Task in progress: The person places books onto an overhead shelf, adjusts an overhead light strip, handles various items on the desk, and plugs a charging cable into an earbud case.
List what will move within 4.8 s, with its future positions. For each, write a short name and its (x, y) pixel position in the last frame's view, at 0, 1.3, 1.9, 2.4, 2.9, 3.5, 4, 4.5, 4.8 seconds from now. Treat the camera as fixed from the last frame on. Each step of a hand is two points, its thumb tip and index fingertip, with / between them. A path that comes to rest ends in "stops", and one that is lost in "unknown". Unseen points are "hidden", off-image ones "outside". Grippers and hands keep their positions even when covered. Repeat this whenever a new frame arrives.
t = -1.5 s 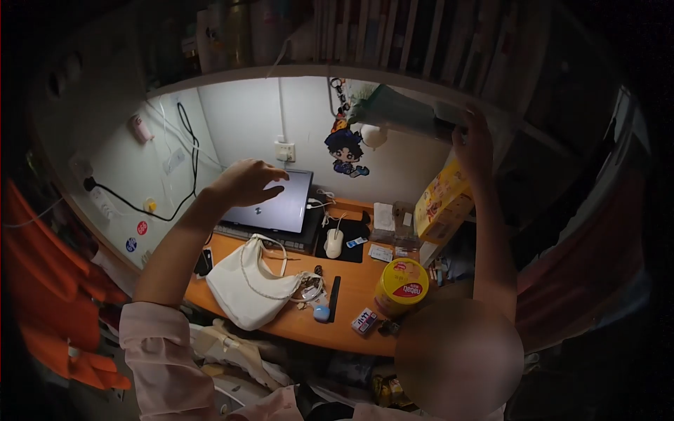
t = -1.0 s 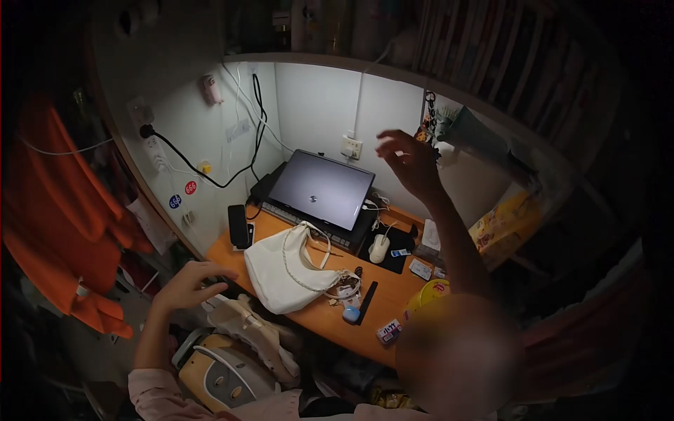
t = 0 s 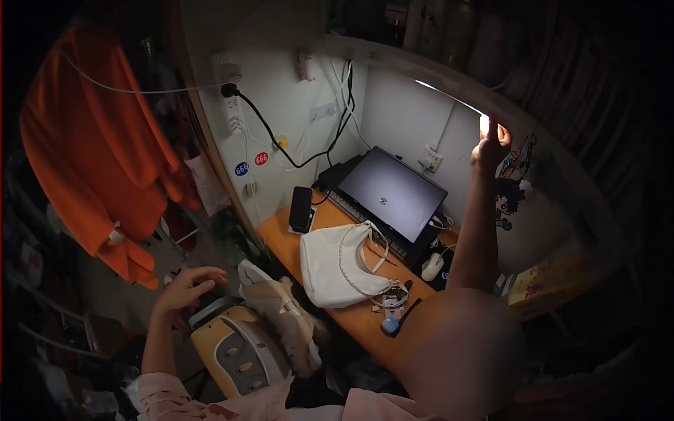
left hand: (214, 283)/(224, 274) (147, 332)/(155, 324) (153, 343)/(160, 337) (172, 336)/(179, 326) (144, 223)/(163, 199) unknown

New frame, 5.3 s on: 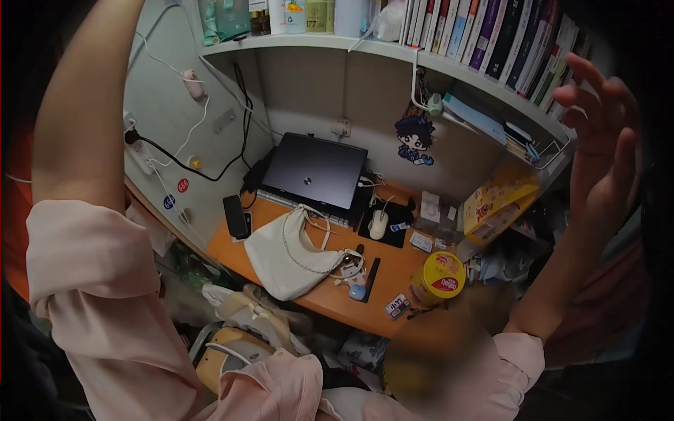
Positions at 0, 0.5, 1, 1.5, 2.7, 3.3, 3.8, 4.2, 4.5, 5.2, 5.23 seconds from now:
patterned bow hair clip: (417, 312) (417, 312) (417, 312) (417, 312) (427, 337) (387, 336) (452, 290) (505, 200) (506, 191) (505, 159) (505, 157)
light blue booklet: (474, 118) (474, 118) (474, 118) (474, 118) (474, 118) (474, 118) (474, 118) (474, 118) (476, 115) (476, 104) (476, 103)
right hand: (625, 144)/(584, 71) (467, 257)/(470, 252) (426, 295)/(451, 279) (489, 364)/(499, 371) (413, 344)/(423, 338) (393, 351)/(401, 337) (454, 298)/(446, 301) (511, 211)/(499, 212) (510, 203)/(502, 208) (508, 167)/(502, 176) (508, 166)/(502, 175)

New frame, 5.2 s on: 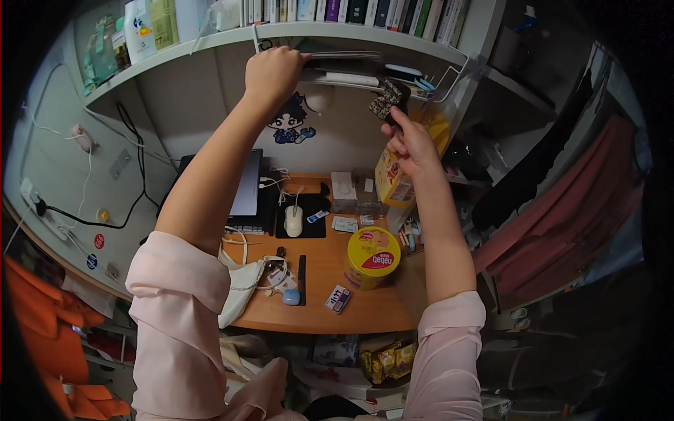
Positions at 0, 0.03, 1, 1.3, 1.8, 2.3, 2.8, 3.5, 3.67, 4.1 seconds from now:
patterned bow hair clip: (389, 102) (387, 100) (378, 91) stops
light blue booklet: (339, 56) (339, 55) (334, 67) (334, 68) (343, 70) (343, 71) (345, 72) (332, 72) stops
left hand: (309, 58)/(290, 65) (309, 57)/(290, 65) (303, 71)/(291, 69) (299, 75)/(291, 68) (318, 74)/(321, 62) (317, 80)/(321, 62) (315, 85)/(321, 65) (223, 410)/(225, 409) (250, 406)/(248, 401) (242, 401)/(238, 391)
right hand: (393, 109)/(389, 122) (392, 107)/(389, 120) (393, 90)/(377, 108) (420, 98)/(426, 89) (410, 82)/(404, 72) (408, 95)/(403, 86) (409, 93)/(405, 84) (320, 284)/(319, 281) (300, 288)/(303, 282) (311, 290)/(316, 287)

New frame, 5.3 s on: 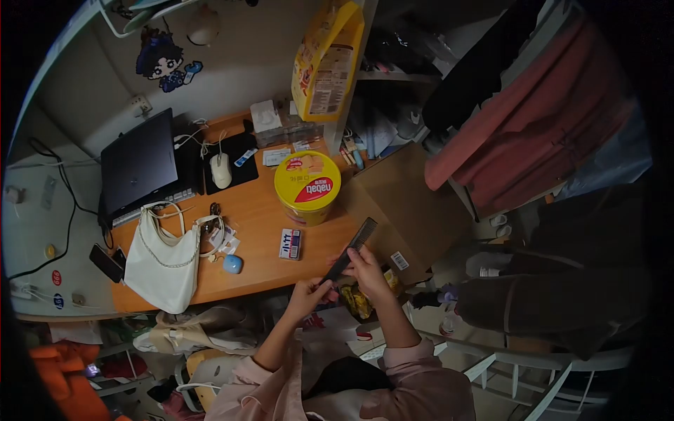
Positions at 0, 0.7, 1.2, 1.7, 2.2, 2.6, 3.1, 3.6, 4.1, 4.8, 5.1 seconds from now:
packet of purple beads: (220, 238) (220, 238) (220, 238) (220, 238) (220, 238) (220, 238) (234, 216) (212, 284) (178, 354) (203, 402) (218, 406)
small white jewelry card: (230, 245) (230, 245) (230, 245) (230, 245) (230, 245) (230, 245) (242, 217) (238, 282) (227, 329) (215, 399) (237, 403)
left hand: (324, 279)/(328, 285) (262, 246)/(262, 249) (262, 246)/(261, 249) (261, 247)/(260, 249) (260, 248)/(257, 249) (263, 256)/(258, 251) (261, 251)/(259, 252) (208, 286)/(214, 274) (168, 361)/(167, 344) (180, 391)/(175, 379) (189, 393)/(189, 385)
right hand: (349, 248)/(345, 246) (366, 134)/(368, 135) (352, 118)/(356, 110) (345, 114)/(349, 102) (272, 203)/(272, 195) (230, 238)/(226, 213) (245, 218)/(247, 214) (244, 271)/(237, 262) (201, 313)/(202, 322) (196, 383)/(192, 380) (213, 382)/(204, 382)

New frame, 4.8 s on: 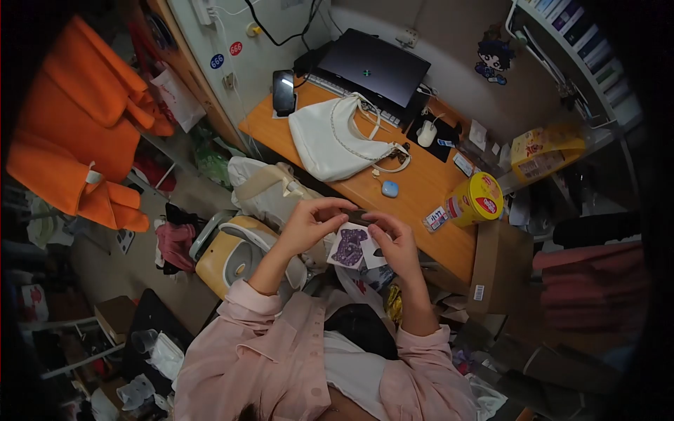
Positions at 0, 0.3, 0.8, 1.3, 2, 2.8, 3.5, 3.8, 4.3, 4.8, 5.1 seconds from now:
packet of purple beads: (350, 247) (370, 260) (381, 263) (375, 254) (460, 201) hidden hidden hidden hidden hidden hidden
small white jewelry card: (375, 253) (397, 269) (412, 273) (395, 267) (465, 229) (495, 145) stops
left hand: (345, 221)/(353, 209) (361, 229)/(370, 223) (367, 239)/(374, 236) (375, 240)/(366, 233) (421, 198)/(418, 199) stops
right hand: (372, 228)/(365, 223) (394, 239)/(386, 233) (408, 256)/(399, 254) (391, 243)/(394, 249) (468, 212)/(468, 213) (496, 148)/(498, 146) (492, 157)/(493, 149) (490, 163)/(492, 159) (439, 148)/(432, 146) (429, 160)/(428, 153) (421, 157)/(425, 150)

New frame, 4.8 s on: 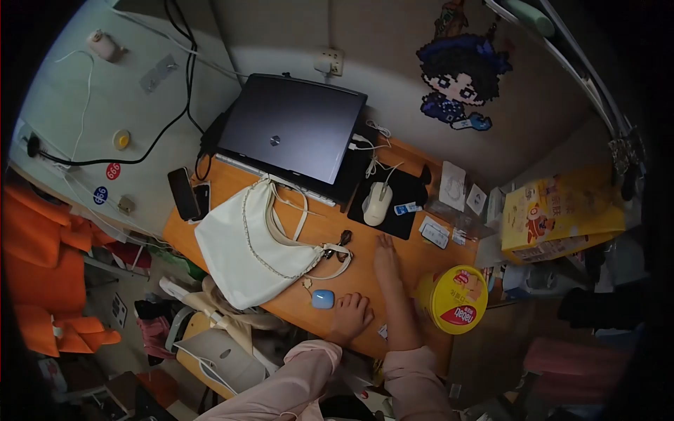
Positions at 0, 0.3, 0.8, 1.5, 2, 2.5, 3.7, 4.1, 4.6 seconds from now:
blue earbud case: (322, 299) (322, 299) (322, 299) (322, 299) (322, 299) (322, 299) (230, 365) (178, 408) outside
thin wooden stick: hidden (380, 235) (377, 285) (449, 356) hidden hidden hidden hidden hidden
white charging cable: hidden hidden hidden hidden hidden (70, 205) (70, 205) (78, 238) (111, 174)
left hand: (370, 309)/(366, 302) (371, 310)/(366, 302) (372, 310)/(368, 301) (372, 310)/(367, 303) (366, 317)/(364, 310) (291, 382)/(294, 382) (192, 392)/(201, 381) (159, 411)/(163, 407) outside
right hand: (381, 249)/(380, 235) (370, 243)/(376, 229) (385, 282)/(378, 262) (437, 343)/(440, 357) (392, 363)/(395, 366) (334, 362)/(340, 366) (209, 394)/(198, 378) (104, 279)/(106, 278) (107, 203)/(115, 196)

